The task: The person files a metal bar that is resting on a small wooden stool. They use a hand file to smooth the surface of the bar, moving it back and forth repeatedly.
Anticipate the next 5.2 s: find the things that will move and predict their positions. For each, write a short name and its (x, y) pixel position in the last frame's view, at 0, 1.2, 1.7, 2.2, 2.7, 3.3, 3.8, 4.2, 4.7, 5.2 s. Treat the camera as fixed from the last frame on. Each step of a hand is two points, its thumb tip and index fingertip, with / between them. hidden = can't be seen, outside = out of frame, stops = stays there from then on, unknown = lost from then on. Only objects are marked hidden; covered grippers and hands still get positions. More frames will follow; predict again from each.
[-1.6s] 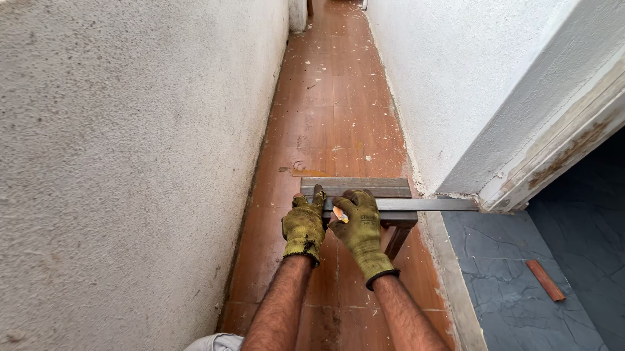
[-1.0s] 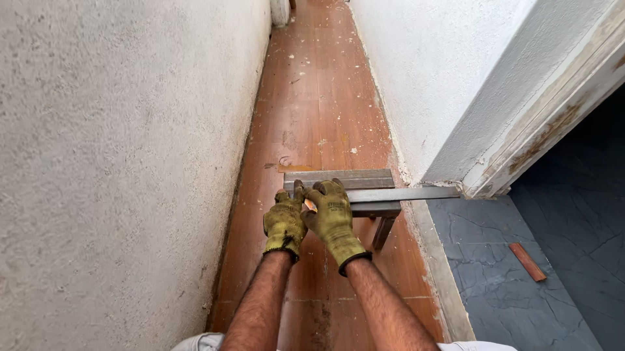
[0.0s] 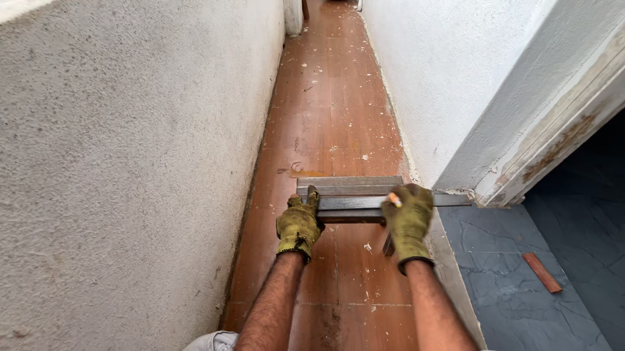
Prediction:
folded orange and white sandpaper: (394, 200) (418, 205) (411, 204) (374, 211) (338, 213) (358, 220) (330, 218) (464, 204) (366, 215) (337, 219)
left hand: (323, 228)/(312, 187) (310, 225)/(301, 182) (316, 224)/(302, 183) (315, 224)/(305, 187) (315, 222)/(303, 189) (312, 223)/(300, 183) stops
right hand: (384, 204)/(388, 191) (406, 204)/(415, 194) (402, 207)/(407, 192) (372, 218)/(371, 201) (337, 222)/(334, 206) (353, 230)/(352, 209) (328, 225)/(331, 208) (449, 206)/(458, 194) (364, 222)/(361, 205) (330, 227)/(333, 208)

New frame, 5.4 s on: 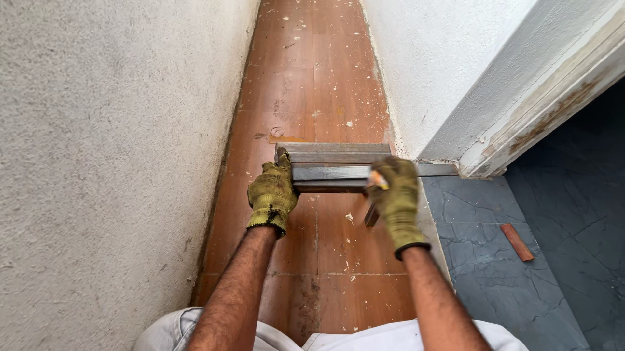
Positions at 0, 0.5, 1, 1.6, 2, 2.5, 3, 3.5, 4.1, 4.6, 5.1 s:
folded orange and white sandpaper: (378, 180) (347, 191) (319, 187) (307, 189) (362, 186) (401, 182) (394, 185) (336, 189) (366, 179) (394, 179) (360, 180)
left hand: (292, 191)/(279, 148) (299, 209)/(276, 148) (297, 196)/(283, 146) (297, 196)/(282, 151) (295, 195)/(283, 152) (297, 195)/(284, 151) (296, 193)/(284, 149) (296, 195)/(282, 150) (297, 193)/(280, 149) stops
right hand: (374, 186)/(375, 168) (346, 197)/(343, 178) (312, 194)/(312, 174) (303, 200)/(302, 178) (353, 186)/(358, 171) (391, 178)/(400, 165) (387, 187)/(391, 173) (331, 196)/(332, 180) (354, 184)/(360, 174) (378, 178)/(384, 169) (352, 182)/(358, 171)

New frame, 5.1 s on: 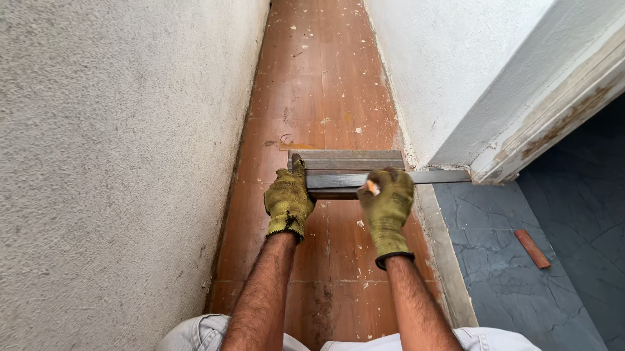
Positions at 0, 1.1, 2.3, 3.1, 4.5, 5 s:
folded orange and white sandpaper: (372, 187) (364, 182) (365, 183) (368, 179) (343, 191) (354, 185)
right hand: (364, 189)/(370, 178) (350, 188)/(353, 176) (355, 189)/(356, 179) (355, 179)/(359, 168) (338, 198)/(340, 183) (342, 189)/(348, 178)

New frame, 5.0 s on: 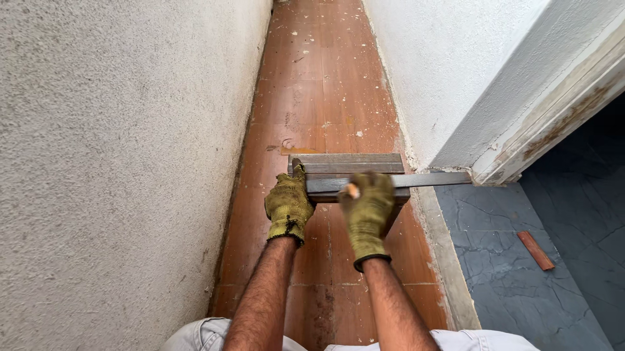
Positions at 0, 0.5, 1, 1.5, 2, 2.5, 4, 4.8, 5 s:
folded orange and white sandpaper: (353, 191) (318, 199) (333, 195) (347, 202) (366, 200) (395, 204) (387, 192) (367, 191) (406, 187)
right hand: (341, 195)/(347, 184) (318, 204)/(320, 189) (327, 202)/(329, 190) (343, 204)/(341, 189) (363, 203)/(364, 189) (385, 206)/(389, 191) (380, 195)/(385, 185) (363, 196)/(365, 183) (392, 189)/(398, 182)

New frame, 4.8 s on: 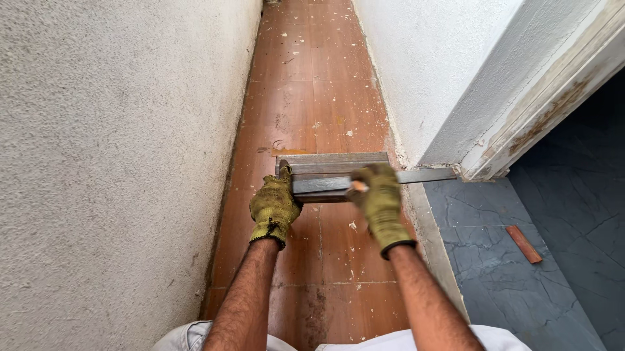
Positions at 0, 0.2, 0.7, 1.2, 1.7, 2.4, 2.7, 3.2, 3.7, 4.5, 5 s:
folded orange and white sandpaper: (358, 186) (397, 181) (394, 179) (340, 193) (331, 199) (327, 200) (383, 182) (387, 189) (378, 186) (326, 195) (325, 198)
right hand: (355, 192)/(356, 179) (384, 184)/(389, 176) (385, 184)/(389, 171) (339, 196)/(338, 187) (323, 200)/(324, 190) (327, 207)/(326, 191) (372, 183)/(377, 170) (377, 187)/(382, 175) (370, 186)/(371, 172) (324, 196)/(327, 181) (324, 203)/(327, 183)

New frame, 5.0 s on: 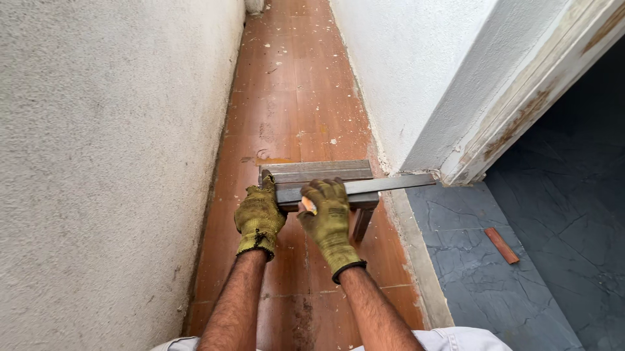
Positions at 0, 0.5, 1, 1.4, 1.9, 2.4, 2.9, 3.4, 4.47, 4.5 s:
folded orange and white sandpaper: (309, 205) (308, 204) (328, 195) (376, 190) (359, 193) (336, 196) (325, 200) (306, 201) (299, 204) (297, 205)
right hand: (308, 210)/(310, 190) (304, 207)/(307, 189) (319, 198)/(322, 186) (366, 191)/(368, 179) (354, 196)/(356, 179) (333, 202)/(332, 187) (319, 202)/(319, 189) (297, 206)/(297, 193) (299, 205)/(308, 183) (290, 206)/(298, 184)

